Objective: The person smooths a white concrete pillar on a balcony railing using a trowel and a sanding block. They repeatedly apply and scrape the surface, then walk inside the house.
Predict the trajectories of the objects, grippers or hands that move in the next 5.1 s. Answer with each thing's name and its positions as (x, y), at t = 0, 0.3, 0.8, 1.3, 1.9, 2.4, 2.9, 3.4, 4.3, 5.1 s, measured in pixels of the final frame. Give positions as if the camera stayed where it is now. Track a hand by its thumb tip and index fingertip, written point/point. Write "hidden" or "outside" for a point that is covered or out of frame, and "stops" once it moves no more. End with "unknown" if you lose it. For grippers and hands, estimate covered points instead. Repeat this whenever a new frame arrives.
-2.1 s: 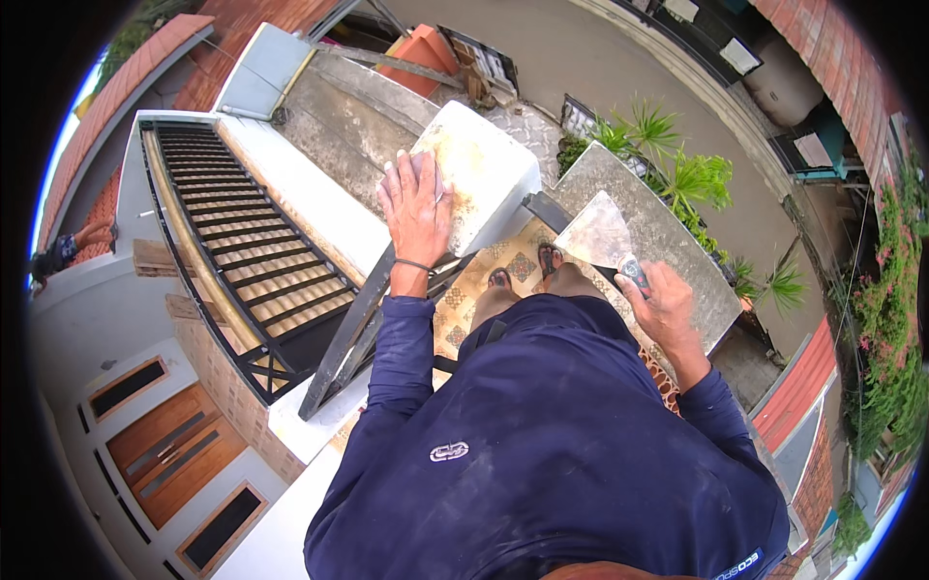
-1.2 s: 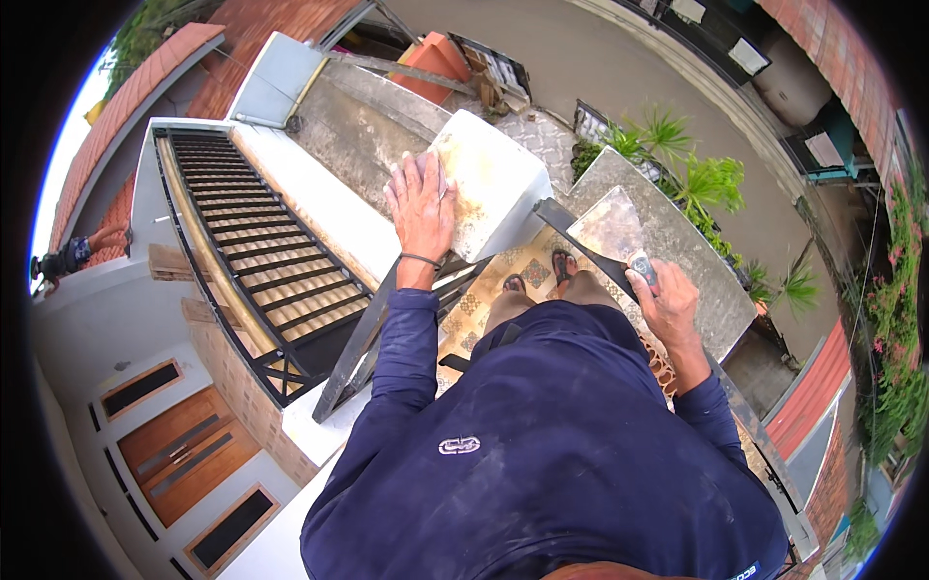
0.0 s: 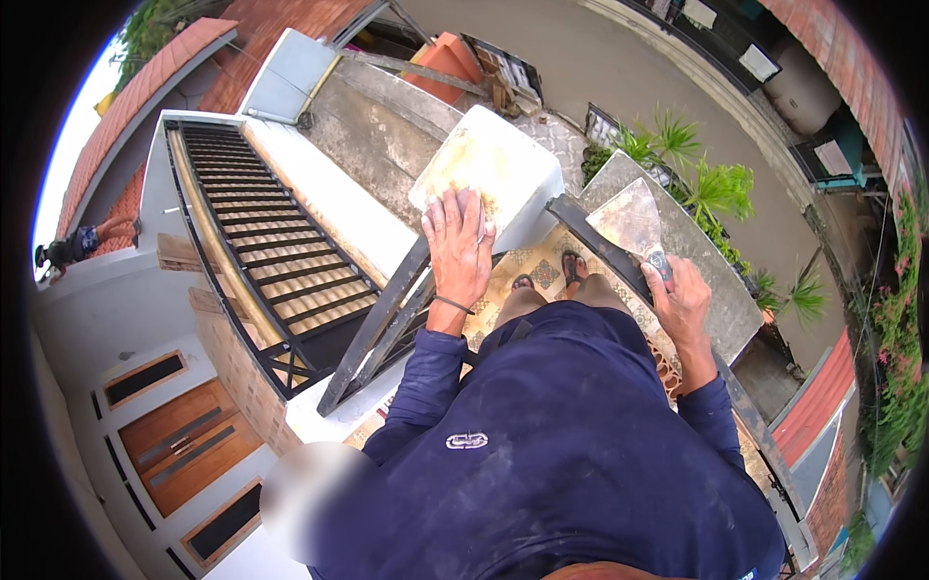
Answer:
metal putty scraper: (636, 232) (636, 229) (637, 229) (637, 230) (635, 227) (636, 228) (636, 231) (638, 231) (640, 232) (552, 193)
reddish-brown sandpaper pad: (459, 207) (477, 212) (487, 227) (504, 173) (506, 170) (500, 163) (501, 152) (495, 165) (470, 132) (364, 245)
left hand: (491, 227)/(473, 189) (510, 235)/(496, 193) (523, 258)/(512, 212) (539, 197)/(541, 162) (543, 189)/(540, 156) (540, 179)/(533, 146) (535, 169)/(528, 138) (534, 173)/(521, 141) (504, 140)/(489, 111) (383, 256)/(360, 235)
right hand: (649, 267)/(665, 258) (648, 266)/(664, 256) (648, 268)/(664, 258) (649, 267)/(666, 257) (648, 269)/(665, 258) (647, 269)/(664, 258) (650, 268)/(663, 256) (652, 267)/(666, 256) (653, 267)/(664, 258) (585, 223)/(576, 195)

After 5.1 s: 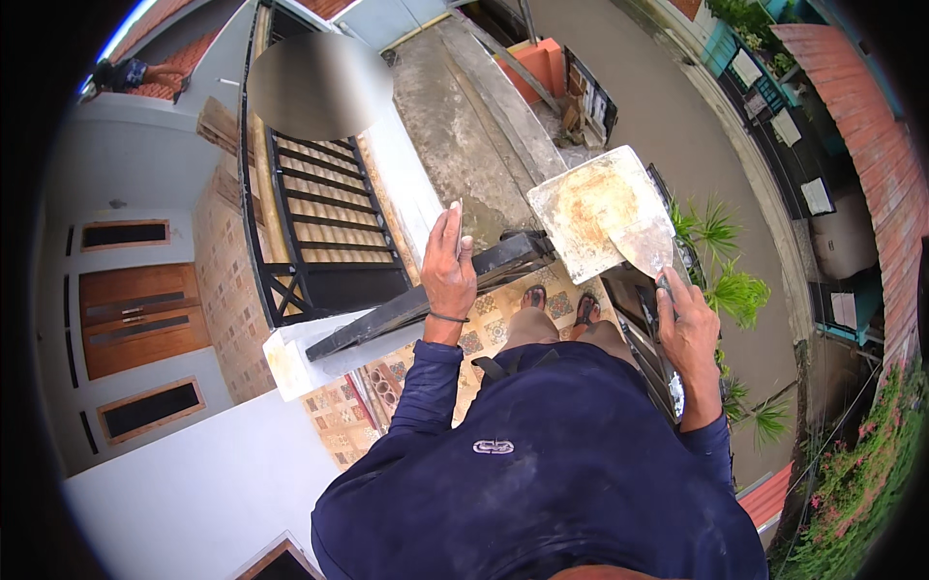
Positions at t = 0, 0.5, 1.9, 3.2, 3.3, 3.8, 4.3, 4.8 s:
metal putty scraper: (652, 255) (646, 198) (647, 267) (610, 259) (632, 274) (635, 295) (629, 364) (571, 461)
reddish-brown sandpaper pad: (456, 215) (469, 246) (474, 259) (475, 259) (477, 258) (476, 257) (477, 242) (462, 192)
left hand: (470, 234)/(457, 203) (472, 251)/(465, 235) (478, 260)/(472, 253) (479, 262)/(475, 254) (479, 262)/(476, 253) (478, 260)/(473, 251) (474, 251)/(472, 240) (470, 203)/(447, 199)
right hand: (667, 294)/(670, 267) (662, 229)/(665, 208) (649, 304)/(660, 282) (609, 293)/(625, 268) (628, 313)/(655, 294) (614, 331)/(630, 325) (604, 396)/(616, 398) (558, 471)/(562, 476)

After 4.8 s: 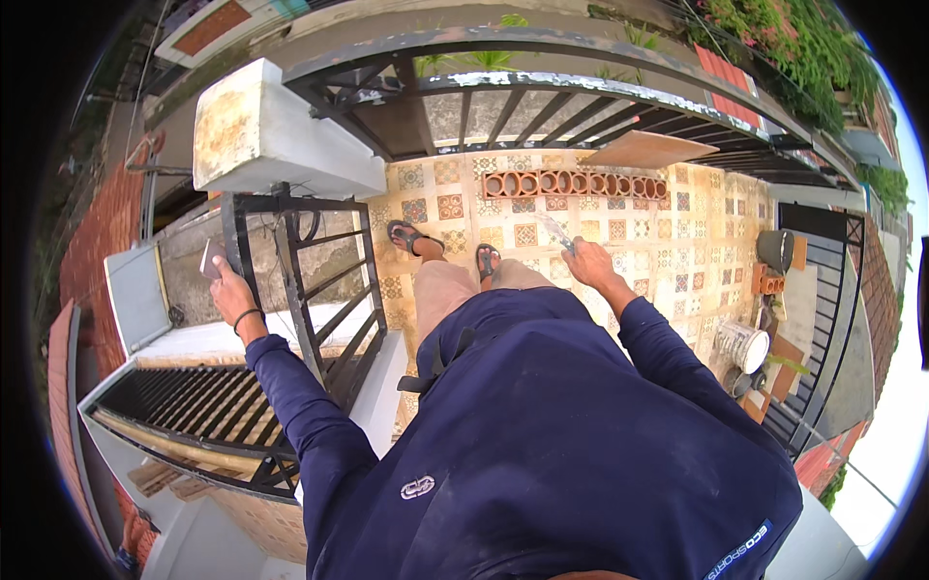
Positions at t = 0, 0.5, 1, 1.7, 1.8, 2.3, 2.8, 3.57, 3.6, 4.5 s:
metal putty scraper: (559, 233) (572, 354) (574, 320) (564, 349) (570, 339) (563, 308) (561, 303) (552, 262) (550, 261) (535, 253)
reddish-brown sandpaper pad: (212, 260) (205, 251) (206, 236) (219, 235) (219, 234) (225, 233) (230, 230) (242, 228) stops
left hand: (215, 253)/(222, 278) (210, 239)/(214, 262) (214, 230)/(220, 249) (224, 235)/(229, 256) (225, 236)/(231, 257) (230, 235)/(236, 253) (234, 237)/(242, 246) (244, 233)/(256, 248) stops
right hand: (565, 252)/(577, 251) (567, 364)/(573, 366) (563, 333)/(571, 332) (559, 361)/(568, 358) (568, 353)/(575, 350) (564, 330)/(571, 325) (567, 326)/(575, 324) (564, 288)/(571, 283) (563, 288)/(570, 283) (548, 272)/(556, 266)

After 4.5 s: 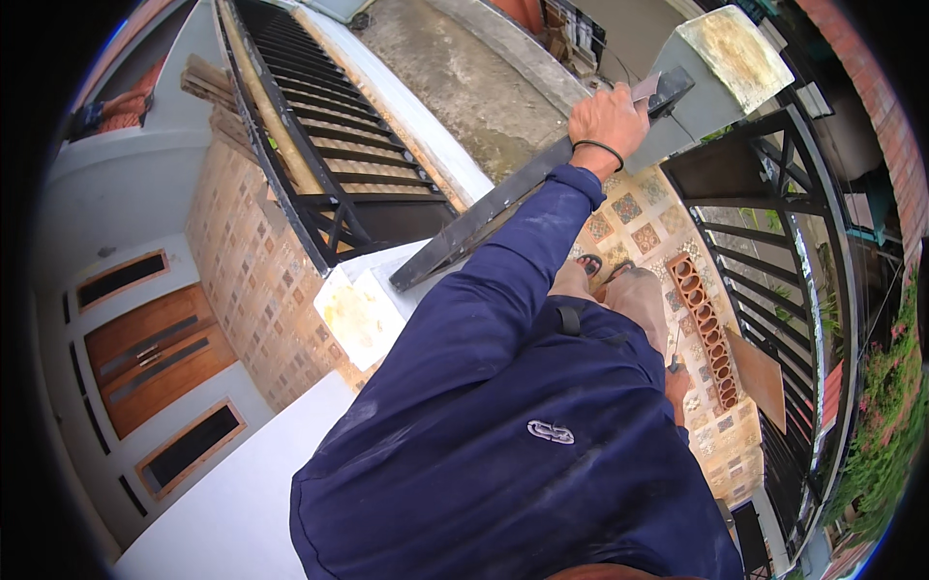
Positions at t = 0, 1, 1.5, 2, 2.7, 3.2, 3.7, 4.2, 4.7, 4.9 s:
metal putty scraper: (672, 348) (689, 233) hidden hidden hidden hidden hidden (808, 35) (730, 0) outside
reddish-brown sandpaper pad: (643, 88) (620, 119) (619, 132) (619, 135) (623, 138) (636, 138) (648, 105) (435, 186) (456, 221) (459, 223)
left hand: (642, 100)/(620, 105) (620, 130)/(608, 107) (622, 147)/(607, 111) (621, 143)/(604, 117) (620, 152)/(605, 117) (637, 154)/(613, 117) (627, 122)/(618, 93) (436, 179)/(437, 177) (463, 211)/(465, 219) (465, 213)/(462, 222)
right hand: (663, 367)/(670, 370) (687, 253)/(691, 255) (692, 244)/(695, 243) (702, 252)/(704, 254) (713, 253)/(716, 256) (728, 258)/(732, 261) (728, 243)/(734, 238) (781, 74)/(785, 89) (727, 34)/(733, 33) (729, 32)/(731, 29)

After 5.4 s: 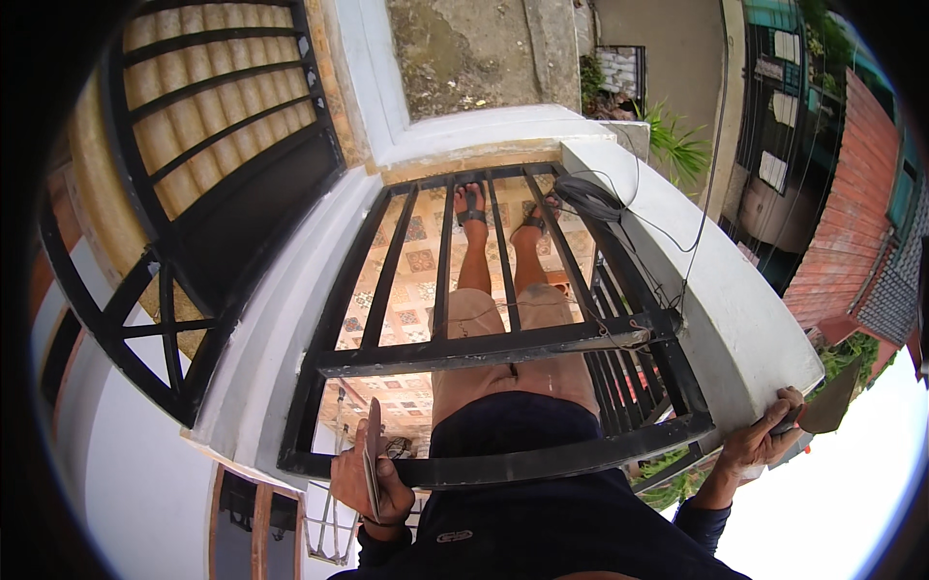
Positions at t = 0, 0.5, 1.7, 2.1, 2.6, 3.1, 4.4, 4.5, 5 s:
metal putty scraper: (822, 406) (815, 405) (812, 346) (813, 328) (806, 327) (797, 323) (791, 334) stops
reddish-brown sandpaper pad: (373, 455) (371, 450) (351, 412) (359, 397) (361, 403) (349, 381) (315, 356) stops
left hand: (379, 455)/(361, 413) (378, 450)/(370, 407) (364, 422)/(364, 414) (371, 412)/(355, 393) (376, 419)/(357, 391) (365, 401)/(354, 389) (332, 377)/(333, 373) stops
right hand: (785, 406)/(796, 393) (783, 403)/(789, 395) (780, 375)/(786, 369) (776, 355)/(786, 353) (774, 355)/(785, 354) (769, 361)/(783, 361) (761, 367)/(773, 373) stops

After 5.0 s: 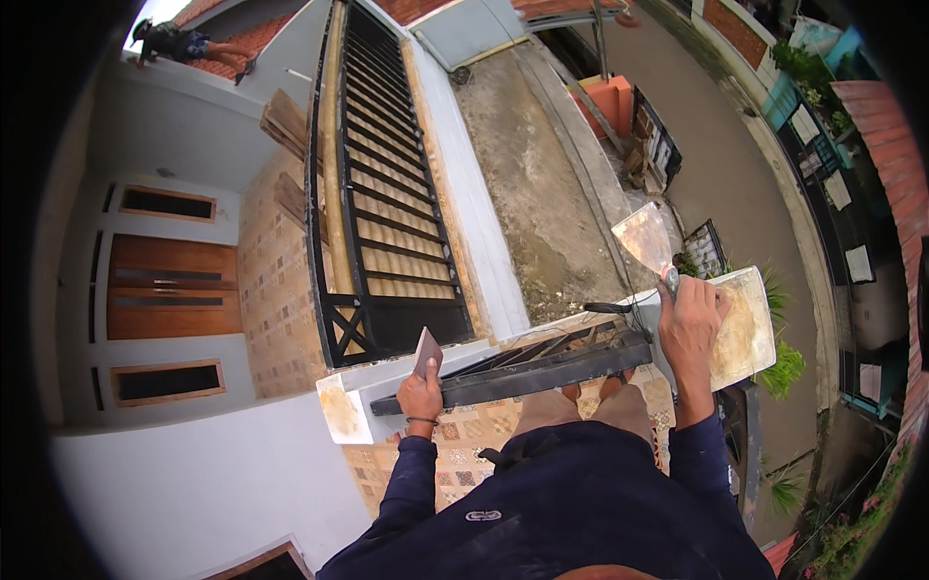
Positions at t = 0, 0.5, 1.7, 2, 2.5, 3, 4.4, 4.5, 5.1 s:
metal putty scraper: (650, 248) (656, 247) (671, 243) (675, 241) (680, 239) (687, 236) (683, 237) (680, 235) (527, 315)
reddish-brown sandpaper pad: (427, 352) (431, 351) (439, 350) (443, 350) (448, 350) (450, 352) (448, 353) (442, 352) (504, 358)
left hand: (432, 359)/(433, 380) (434, 358)/(434, 378) (442, 359)/(438, 360) (444, 359)/(443, 357) (449, 360)/(445, 354) (451, 363)/(446, 353) (448, 361)/(446, 351) (442, 360)/(440, 353) (489, 356)/(507, 331)
right hand: (666, 288)/(680, 290) (668, 286)/(683, 282) (677, 280)/(691, 278) (682, 279)/(695, 279) (686, 276)/(699, 275) (691, 277)/(705, 276) (688, 275)/(702, 274) (682, 275)/(698, 270) (532, 370)/(552, 359)

